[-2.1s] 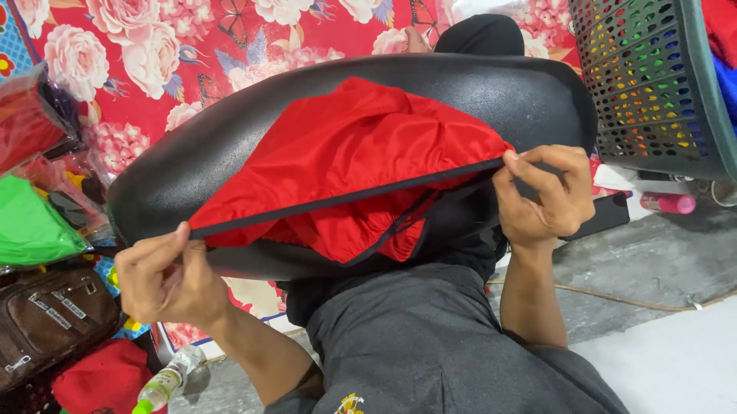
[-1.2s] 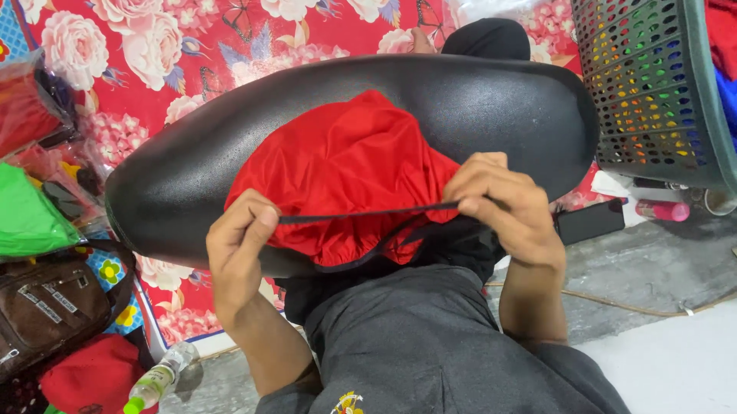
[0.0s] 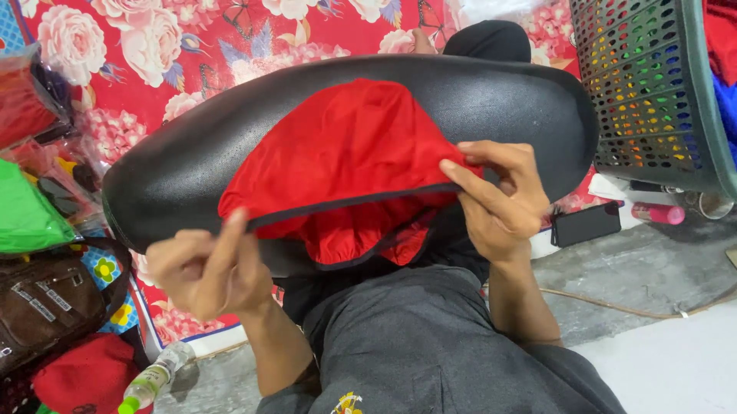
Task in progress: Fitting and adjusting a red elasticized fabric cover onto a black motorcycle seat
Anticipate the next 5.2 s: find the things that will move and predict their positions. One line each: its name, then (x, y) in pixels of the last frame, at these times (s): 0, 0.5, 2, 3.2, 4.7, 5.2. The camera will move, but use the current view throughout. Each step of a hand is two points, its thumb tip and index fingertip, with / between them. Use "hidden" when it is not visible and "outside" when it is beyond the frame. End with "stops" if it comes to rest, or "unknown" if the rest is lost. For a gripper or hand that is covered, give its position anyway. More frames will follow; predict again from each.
red elasticized fabric seat cover: (346, 167) (339, 163) (364, 174) (353, 184) (346, 169) (358, 173)
left hand: (224, 215)/(242, 214) (370, 230)/(350, 203) (279, 194)/(285, 203) (284, 178)/(290, 206) (399, 199)/(406, 199) (282, 210)/(299, 220)
right hand: (450, 168)/(441, 166) (416, 197)/(440, 182) (492, 155)/(498, 173) (481, 144)/(474, 172) (473, 181)/(478, 207) (506, 161)/(498, 185)

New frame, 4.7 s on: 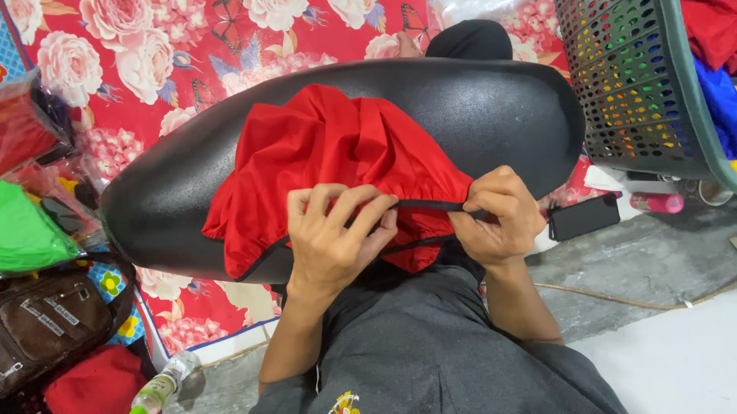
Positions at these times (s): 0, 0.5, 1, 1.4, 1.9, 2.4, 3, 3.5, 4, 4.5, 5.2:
red elasticized fabric seat cover: (334, 173) (344, 176) (345, 175) (348, 175) (352, 174) (344, 178) (347, 184) (343, 179) (346, 176) (339, 174) (345, 173)
left hand: (386, 200)/(393, 200) (272, 215)/(288, 224) (267, 216)/(277, 219) (268, 214)/(279, 220) (256, 221)/(257, 234) (309, 217)/(316, 227) (270, 182)/(278, 214) (316, 217)/(328, 212) (318, 225)/(313, 236) (404, 218)/(406, 213) (380, 212)/(379, 216)
right hand: (460, 180)/(466, 206) (491, 160)/(484, 183) (454, 187)/(444, 188) (479, 173)/(466, 178) (517, 164)/(517, 158) (464, 204)/(459, 211) (493, 153)/(491, 183) (450, 186)/(450, 181) (465, 179)/(460, 214) (477, 189)/(467, 234) (454, 190)/(452, 210)

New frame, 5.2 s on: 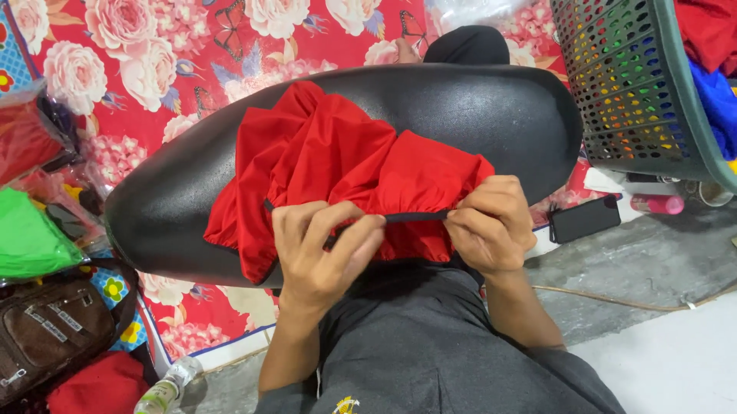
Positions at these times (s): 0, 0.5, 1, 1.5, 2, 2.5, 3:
left hand: (375, 211)/(374, 215) (319, 197)/(323, 215) (281, 201)/(286, 219) (344, 224)/(346, 223) (295, 190)/(307, 211) (300, 195)/(307, 210) (297, 214)/(319, 221)
right hand: (449, 188)/(447, 208) (461, 181)/(465, 192) (479, 173)/(486, 184) (434, 212)/(433, 205) (480, 166)/(478, 192) (478, 169)/(476, 190) (448, 199)/(455, 203)

